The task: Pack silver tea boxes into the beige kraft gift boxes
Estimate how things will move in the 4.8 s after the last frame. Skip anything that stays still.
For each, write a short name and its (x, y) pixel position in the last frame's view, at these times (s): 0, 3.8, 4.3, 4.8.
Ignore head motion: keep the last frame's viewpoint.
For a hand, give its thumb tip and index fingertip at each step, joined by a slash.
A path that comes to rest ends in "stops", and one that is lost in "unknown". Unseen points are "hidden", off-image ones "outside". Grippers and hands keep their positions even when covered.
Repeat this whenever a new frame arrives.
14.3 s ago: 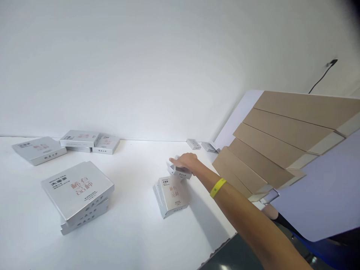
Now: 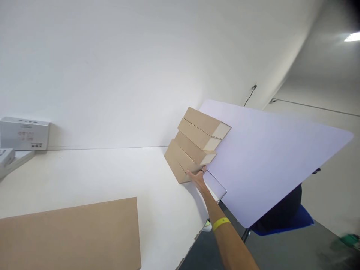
beige kraft gift box: (73, 236) (124, 255) (113, 257) (120, 242)
stack of kraft gift boxes: (194, 144) (119, 178) stops

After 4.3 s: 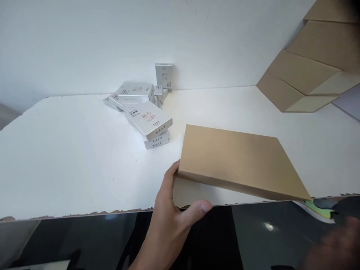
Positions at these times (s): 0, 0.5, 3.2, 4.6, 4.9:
beige kraft gift box: (237, 161) (237, 158) (208, 133) stops
large silver tea box: (149, 119) (149, 119) (319, 210) (332, 206) (261, 163)
left hand: (216, 198)/(186, 162) (199, 197)/(189, 188) unknown

